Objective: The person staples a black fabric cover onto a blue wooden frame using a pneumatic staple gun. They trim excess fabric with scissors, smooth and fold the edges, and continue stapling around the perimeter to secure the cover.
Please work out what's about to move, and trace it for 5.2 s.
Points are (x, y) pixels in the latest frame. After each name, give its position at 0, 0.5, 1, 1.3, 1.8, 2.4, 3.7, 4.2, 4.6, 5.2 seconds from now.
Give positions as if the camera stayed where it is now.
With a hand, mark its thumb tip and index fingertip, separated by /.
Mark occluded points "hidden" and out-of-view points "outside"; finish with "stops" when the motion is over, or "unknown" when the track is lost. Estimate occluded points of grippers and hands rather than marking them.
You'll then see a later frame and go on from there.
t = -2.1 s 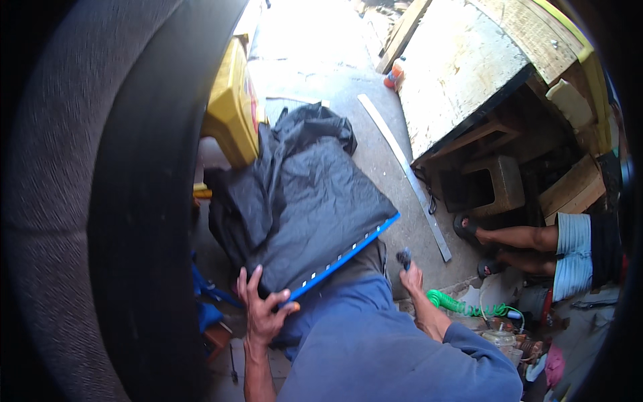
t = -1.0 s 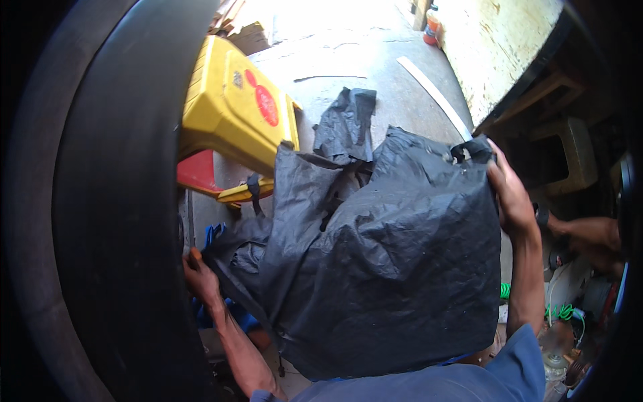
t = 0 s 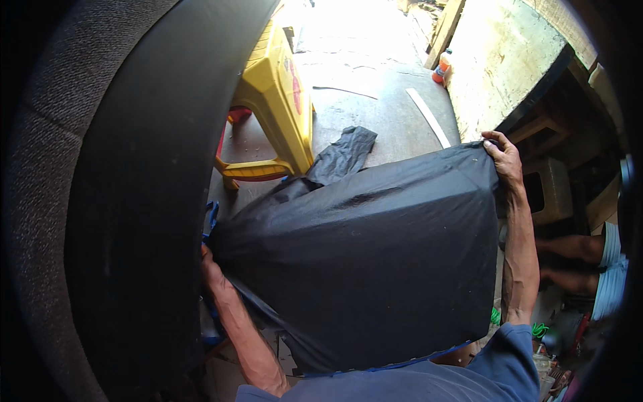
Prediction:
blue frame with black fabric cover: (372, 266) (350, 274) (389, 265) (452, 251) (366, 294) (357, 288) (363, 287) (367, 286) (364, 280) (371, 263)
black-handled scissors: (483, 202) (483, 202) (483, 202) (483, 202) (480, 204) (506, 276) (467, 302) (475, 241) (480, 240) (474, 213)
left hand: (196, 241)/(203, 237) (181, 257)/(177, 259) (324, 201)/(304, 208) (435, 198)/(431, 179) (431, 308)/(427, 301) (434, 281)/(432, 279) (452, 281)/(451, 274) (502, 241)/(499, 229) (521, 196)/(516, 181) (542, 148)/(530, 119)
right hand: (484, 141)/(481, 133) (448, 194)/(460, 151) (464, 171)/(467, 172) (463, 213)/(470, 212) (464, 225)/(464, 228) (492, 293)/(486, 289) (426, 339)/(428, 309) (423, 265)/(417, 234) (428, 276)/(433, 246) (439, 235)/(431, 218)

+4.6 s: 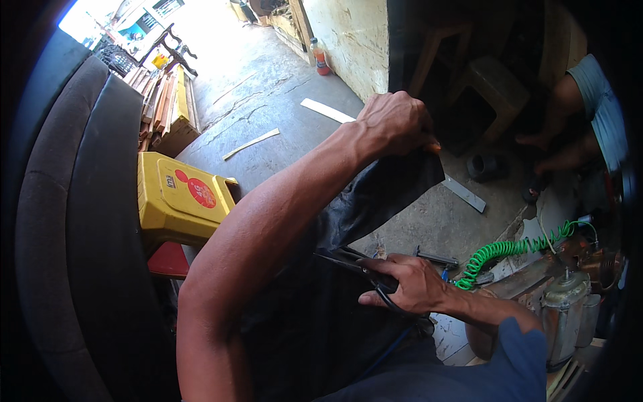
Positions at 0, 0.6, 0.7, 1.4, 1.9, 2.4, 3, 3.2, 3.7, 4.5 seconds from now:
blue frame with black fabric cover: (311, 327) (309, 312) (309, 306) (330, 307) (328, 309) (329, 327) (317, 310) (318, 315) (327, 324) (327, 334)
black-handled scissors: (364, 269) (322, 269) (335, 265) (416, 268) (417, 200) (422, 198) (399, 217) (343, 250) (285, 312) (232, 348)
left hand: (436, 148)/(425, 134) (421, 83)/(394, 59) (363, 85)/(336, 72) (375, 189)/(355, 214) (399, 112)/(373, 126) (367, 251)/(366, 242) (352, 153)/(341, 153) (356, 150)/(343, 152) (376, 147)/(364, 147) (371, 135)/(352, 140)
right hand: (363, 301)/(366, 261) (342, 268)/(347, 239) (355, 266)/(360, 243) (437, 299)/(438, 271) (461, 266)/(443, 233) (465, 259)/(445, 227) (453, 261)/(432, 222) (443, 268)/(421, 232) (420, 291)/(405, 244) (400, 310)/(388, 257)

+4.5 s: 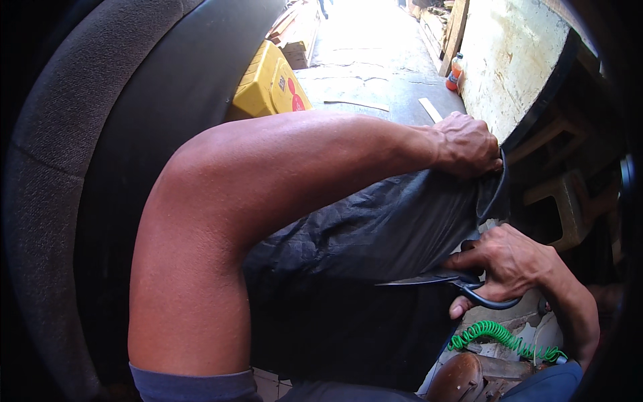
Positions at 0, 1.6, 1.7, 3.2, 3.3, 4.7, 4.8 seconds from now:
blue frame with black fabric cover: (347, 312) (340, 342) (336, 338) (340, 300) (341, 300) (350, 308) (351, 307)
black-handled scissors: (449, 277) (267, 261) (262, 256) hidden hidden hidden hidden
large black fabric offcut: hidden (429, 138) (427, 132) (338, 171) stops
left hand: (498, 166)/(477, 158) (482, 61)/(463, 61) (480, 55)/(462, 53) (258, 225)/(245, 233) (260, 224)/(247, 231) (352, 261)/(343, 250) (349, 260)/(341, 251)
right hand: (455, 322)/(456, 272) (257, 310)/(282, 267) (251, 302)/(279, 262) (457, 231)/(461, 224) (461, 231)/(466, 222) (396, 254)/(407, 240) (396, 263)/(406, 244)

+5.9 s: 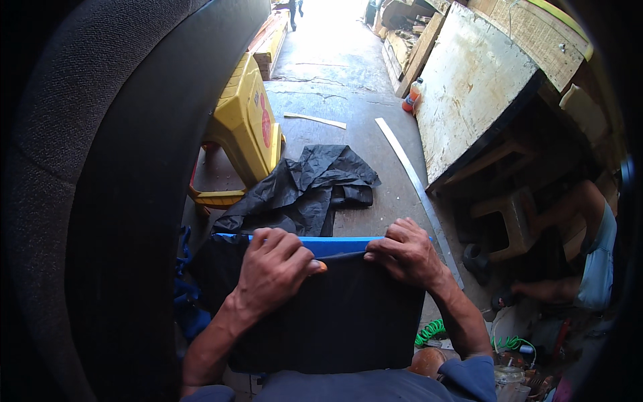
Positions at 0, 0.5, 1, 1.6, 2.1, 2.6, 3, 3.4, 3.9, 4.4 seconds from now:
blue frame with black fabric cover: (327, 307) (337, 281) (330, 262) (290, 273) (277, 276) (303, 278) (328, 276) (288, 276) stops
black-handled scissors: hidden hidden (422, 273) (422, 273) (415, 277) (416, 326) (406, 302) (401, 293) (400, 286) (385, 268)
left hand: (312, 265)/(302, 249) (293, 183)/(273, 187) (431, 237)/(411, 219) (380, 254)/(363, 222) (374, 269)/(361, 250) (415, 251)/(400, 234) (419, 238)/(427, 201) (367, 326)/(371, 289) (368, 316)/(382, 291) (366, 318)/(381, 294)
right hand: (370, 261)/(374, 247) (413, 240)/(413, 236) (363, 326)/(361, 330) (403, 265)/(422, 266) (411, 289)/(426, 279) (409, 336)/(408, 315) (405, 321)/(400, 299) (402, 317)/(399, 293) (403, 312)/(405, 288) (387, 300)/(393, 268)

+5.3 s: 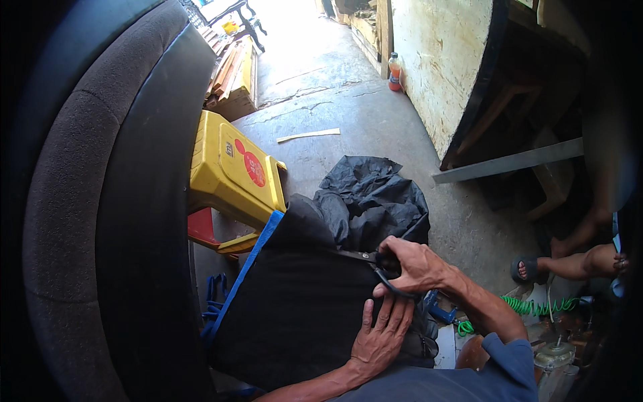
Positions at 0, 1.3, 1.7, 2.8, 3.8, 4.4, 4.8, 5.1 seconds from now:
blue frame with black fabric cover: (306, 312) (309, 304) (316, 297) (336, 279) (374, 193) stops
black-handled scissors: (374, 258) (436, 177) (392, 264) hidden hidden (448, 239) stops
small ragged black fabric offcut: hidden (411, 129) (431, 162) stops
right hand: (372, 292)/(384, 250) (422, 178)/(425, 190) (397, 282)/(399, 256) (424, 244)/(429, 233) (410, 199)/(410, 184) (398, 236)/(392, 222) (405, 232)/(400, 224) (408, 236)/(404, 227)

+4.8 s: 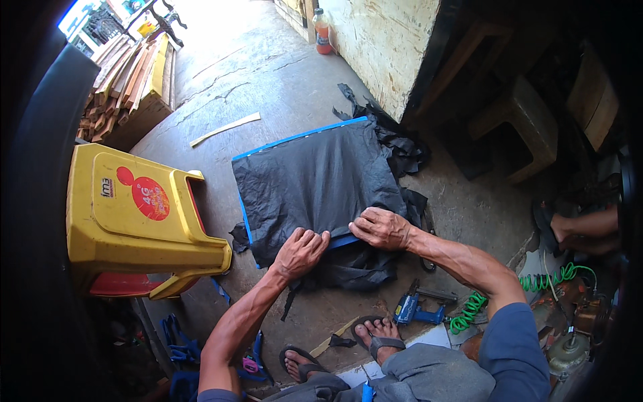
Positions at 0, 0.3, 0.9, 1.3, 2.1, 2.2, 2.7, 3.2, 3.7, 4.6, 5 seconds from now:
blue pneumatic staple gun: (415, 309) (415, 309) (415, 309) (415, 309) (405, 301) (405, 287) (390, 201) (379, 210) (383, 207) (354, 238) (364, 228)
green coiled air hose: (528, 282) (528, 282) (528, 282) (528, 282) (502, 292) (503, 295) (499, 269) (496, 287) (496, 297) (478, 303) (485, 301)
left hand: (321, 248)/(329, 233) (324, 252)/(332, 236) (335, 257)/(343, 237) (343, 243)/(352, 219) (362, 230)/(367, 208) (362, 230)/(367, 209) (362, 230)/(367, 208) (356, 234)/(362, 215) (331, 244)/(332, 230) (331, 259)/(336, 240) (331, 257)/(336, 239)
right hand: (364, 233)/(355, 224) (369, 238)/(361, 227) (371, 246)/(361, 230) (376, 231)/(365, 218) (410, 316)/(419, 292) (409, 302)/(421, 284) (395, 217)/(400, 209) (384, 227)/(389, 216) (386, 225)/(391, 213) (359, 254)/(366, 245) (368, 243)/(374, 235)

